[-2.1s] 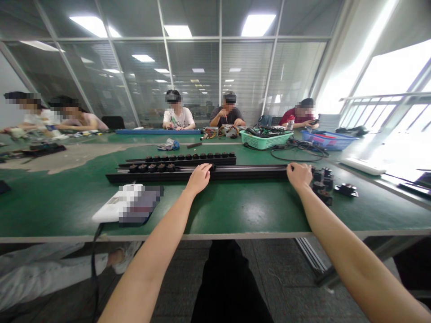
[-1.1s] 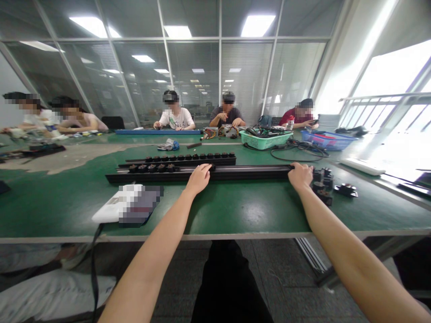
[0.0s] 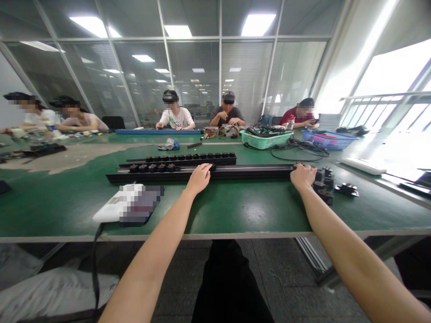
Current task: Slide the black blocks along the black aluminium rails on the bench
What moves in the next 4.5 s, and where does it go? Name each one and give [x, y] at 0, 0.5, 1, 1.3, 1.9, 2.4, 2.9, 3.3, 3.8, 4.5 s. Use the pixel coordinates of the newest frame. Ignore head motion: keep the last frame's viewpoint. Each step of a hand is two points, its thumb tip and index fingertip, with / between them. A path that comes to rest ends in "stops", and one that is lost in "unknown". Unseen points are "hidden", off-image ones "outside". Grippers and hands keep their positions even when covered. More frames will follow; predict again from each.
black slider block: [211, 167] [211, 167] [211, 167] [211, 167] [211, 167] [211, 166] [213, 167] [217, 167] [221, 167] [223, 166]
black slider block: [171, 167] [171, 167] [171, 167] [171, 167] [171, 168] [175, 168] [201, 166] [205, 168] [209, 168] [210, 167]
left hand: [209, 172]/[214, 166] [208, 172]/[214, 165] [208, 172]/[214, 165] [208, 172]/[214, 165] [186, 169]/[178, 161] [185, 168]/[180, 166] [196, 168]/[200, 161] [200, 171]/[206, 163] [205, 172]/[211, 164] [205, 174]/[213, 165]
right hand: [297, 171]/[295, 167] [299, 173]/[300, 169] [298, 169]/[303, 162] [280, 168]/[282, 157] [220, 174]/[216, 163] [204, 172]/[207, 163] [213, 171]/[208, 161] [218, 172]/[214, 162] [219, 168]/[217, 163] [220, 168]/[218, 163]

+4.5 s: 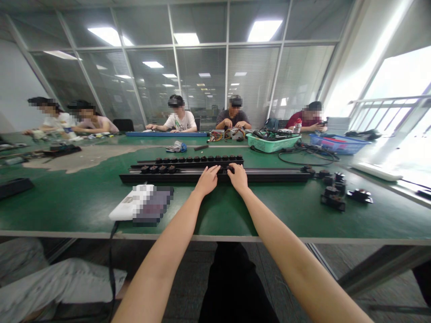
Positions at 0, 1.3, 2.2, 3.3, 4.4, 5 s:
right hand: [230, 170]/[227, 165] [231, 170]/[231, 166] [232, 169]/[233, 169] [232, 169]/[234, 169] [234, 170]/[236, 169] [238, 169]/[239, 168]

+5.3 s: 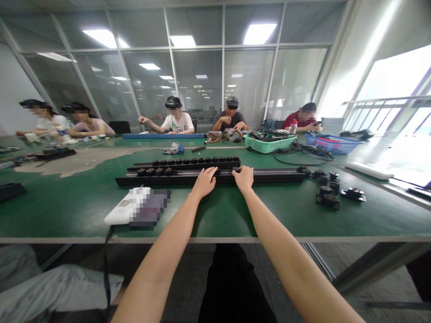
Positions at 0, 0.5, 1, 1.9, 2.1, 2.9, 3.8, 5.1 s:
right hand: [234, 170]/[236, 170] [232, 171]/[237, 171] [234, 171]/[238, 173] [237, 170]/[241, 171] [236, 170]/[241, 171] [236, 170]/[241, 174] [238, 169]/[242, 174] [241, 169]/[246, 173]

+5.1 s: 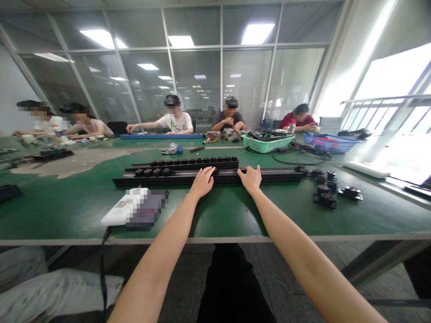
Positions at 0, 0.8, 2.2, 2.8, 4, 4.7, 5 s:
black slider block: [243, 170] [244, 171] [246, 171] [247, 170] [250, 170] stops
left hand: [211, 177]/[216, 168] [180, 173]/[173, 171] [213, 173]/[215, 168] stops
right hand: [239, 169]/[244, 172] [240, 169]/[244, 173] [242, 170]/[247, 173] [243, 170]/[249, 173] [247, 170]/[252, 172] stops

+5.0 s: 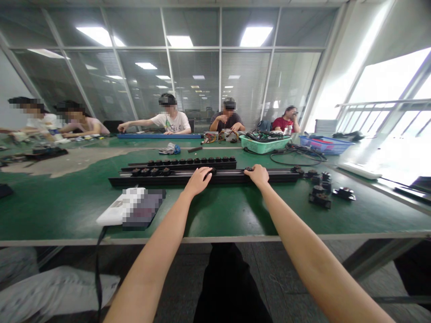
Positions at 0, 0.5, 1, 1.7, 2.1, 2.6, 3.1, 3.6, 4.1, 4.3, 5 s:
black slider block: [250, 170] [251, 172] [251, 171] [252, 171] [253, 171] [253, 171] [255, 171] [255, 171] [256, 170] stops
right hand: [246, 172]/[251, 173] [247, 171]/[251, 174] [247, 171]/[251, 173] [248, 170]/[253, 169] [249, 170]/[249, 166] [250, 170]/[251, 169] [253, 170]/[254, 170] [253, 169]/[253, 170] [253, 169]/[253, 170] [254, 169]/[254, 170] [257, 169]/[257, 170]

